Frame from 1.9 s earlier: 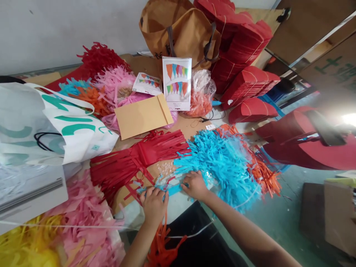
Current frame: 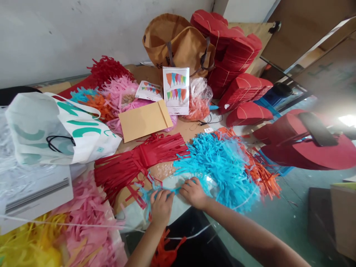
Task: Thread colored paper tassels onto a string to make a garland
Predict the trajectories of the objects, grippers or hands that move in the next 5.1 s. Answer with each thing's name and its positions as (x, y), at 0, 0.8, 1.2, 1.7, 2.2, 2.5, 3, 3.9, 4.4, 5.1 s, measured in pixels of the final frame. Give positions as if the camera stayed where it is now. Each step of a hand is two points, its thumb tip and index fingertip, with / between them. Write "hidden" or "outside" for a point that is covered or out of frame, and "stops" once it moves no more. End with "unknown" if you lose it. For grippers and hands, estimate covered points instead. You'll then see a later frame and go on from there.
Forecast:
blue paper tassel: (175, 191) (173, 192) (175, 190) (175, 192) (174, 195) (175, 194) (174, 197) outside outside outside
left hand: (169, 195)/(174, 194) (166, 193)/(167, 196) (171, 196)/(173, 194) (172, 195)/(173, 194) (166, 199)/(170, 202) (167, 198)/(168, 200) (170, 200)/(177, 197) outside unknown
right hand: (181, 190)/(180, 192) (181, 186)/(183, 185) (179, 188)/(180, 190) (179, 191)/(179, 193) (183, 191)/(185, 191) (184, 191)/(185, 191) (183, 193)/(180, 194) outside outside (152, 193)/(150, 195)

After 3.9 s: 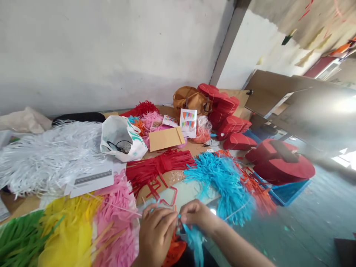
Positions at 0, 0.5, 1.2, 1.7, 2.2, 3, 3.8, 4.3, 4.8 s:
blue paper tassel: (192, 236) (172, 240) (163, 224) (161, 244) (159, 264) (156, 253) (209, 213) stops
white string: (228, 217) (228, 217) (228, 217) (228, 217) (228, 217) (228, 217) (228, 217) (239, 205) (229, 215)
right hand: (179, 220)/(181, 225) (165, 230)/(167, 224) (170, 187)/(169, 188) (167, 221)/(169, 219) (170, 239)/(172, 240) (170, 247)/(171, 235) (214, 212)/(211, 216) (243, 160)/(244, 160) (226, 188)/(224, 193)

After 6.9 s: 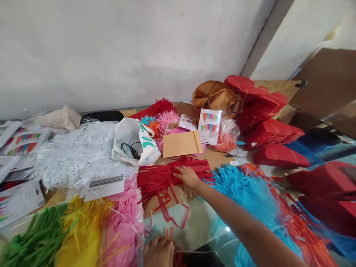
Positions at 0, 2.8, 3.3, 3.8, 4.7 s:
red paper tassel: (172, 172) (196, 221) (193, 217) (192, 215) (194, 213)
white string: (200, 251) (212, 248) (203, 248) stops
right hand: (179, 178)/(175, 176) (234, 233)/(229, 229) (203, 217)/(202, 220) (199, 208)/(201, 212) (203, 215)/(201, 213)

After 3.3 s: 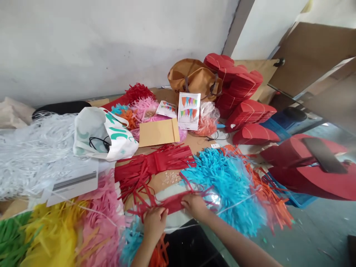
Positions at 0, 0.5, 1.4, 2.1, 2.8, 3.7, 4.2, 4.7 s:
left hand: (165, 209)/(166, 210) (166, 199)/(162, 205) (170, 208)/(173, 202) (165, 200)/(165, 206) (167, 202)/(172, 203) (165, 206)/(168, 207) (163, 203)/(164, 207) (165, 204)/(171, 203)
right hand: (184, 201)/(183, 204) (181, 194)/(183, 197) (184, 200)/(182, 198) (183, 194)/(186, 198) (184, 194)/(183, 193) (183, 195)/(183, 197) (184, 193)/(185, 194) (182, 194)/(181, 196)

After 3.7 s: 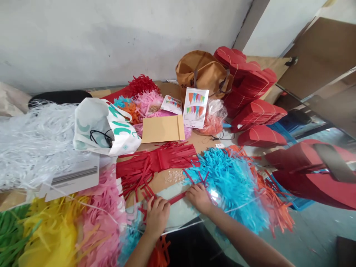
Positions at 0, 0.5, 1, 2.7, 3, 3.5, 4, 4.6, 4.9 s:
red paper tassel: (177, 198) (176, 198) (176, 198) (177, 193) (178, 212) outside (169, 256) (165, 257) outside
left hand: (168, 204)/(170, 206) (166, 202)/(166, 206) (167, 202)/(173, 201) (174, 198)/(178, 197) (171, 215)/(177, 213) outside/(168, 258) (158, 244)/(162, 241) (164, 231)/(165, 233) (164, 242)/(163, 244)
right hand: (186, 194)/(185, 196) (186, 192)/(188, 193) (185, 193)/(184, 195) (178, 194)/(179, 197) (175, 212)/(179, 220) (166, 262)/(171, 257) (180, 192)/(178, 194) (181, 182)/(180, 181) (185, 181)/(182, 181)

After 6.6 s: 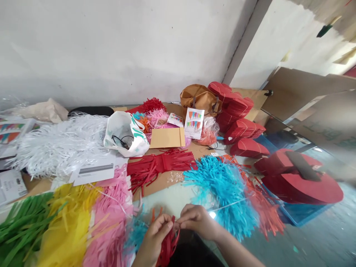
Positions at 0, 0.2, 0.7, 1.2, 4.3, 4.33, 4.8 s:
red paper tassel: (169, 243) (168, 248) (171, 234) hidden hidden hidden (226, 220)
white string: (217, 208) (217, 208) (217, 208) (217, 208) (227, 200) (226, 200) (237, 195)
left hand: (173, 221)/(171, 227) (173, 223)/(171, 228) (175, 229)/(175, 233) (170, 230)/(172, 232) unknown
right hand: (179, 225)/(174, 223) (177, 227)/(174, 227) (177, 223)/(177, 225) (173, 229)/(173, 231) (259, 187)/(257, 192) (259, 187)/(258, 192) (226, 201)/(225, 207)

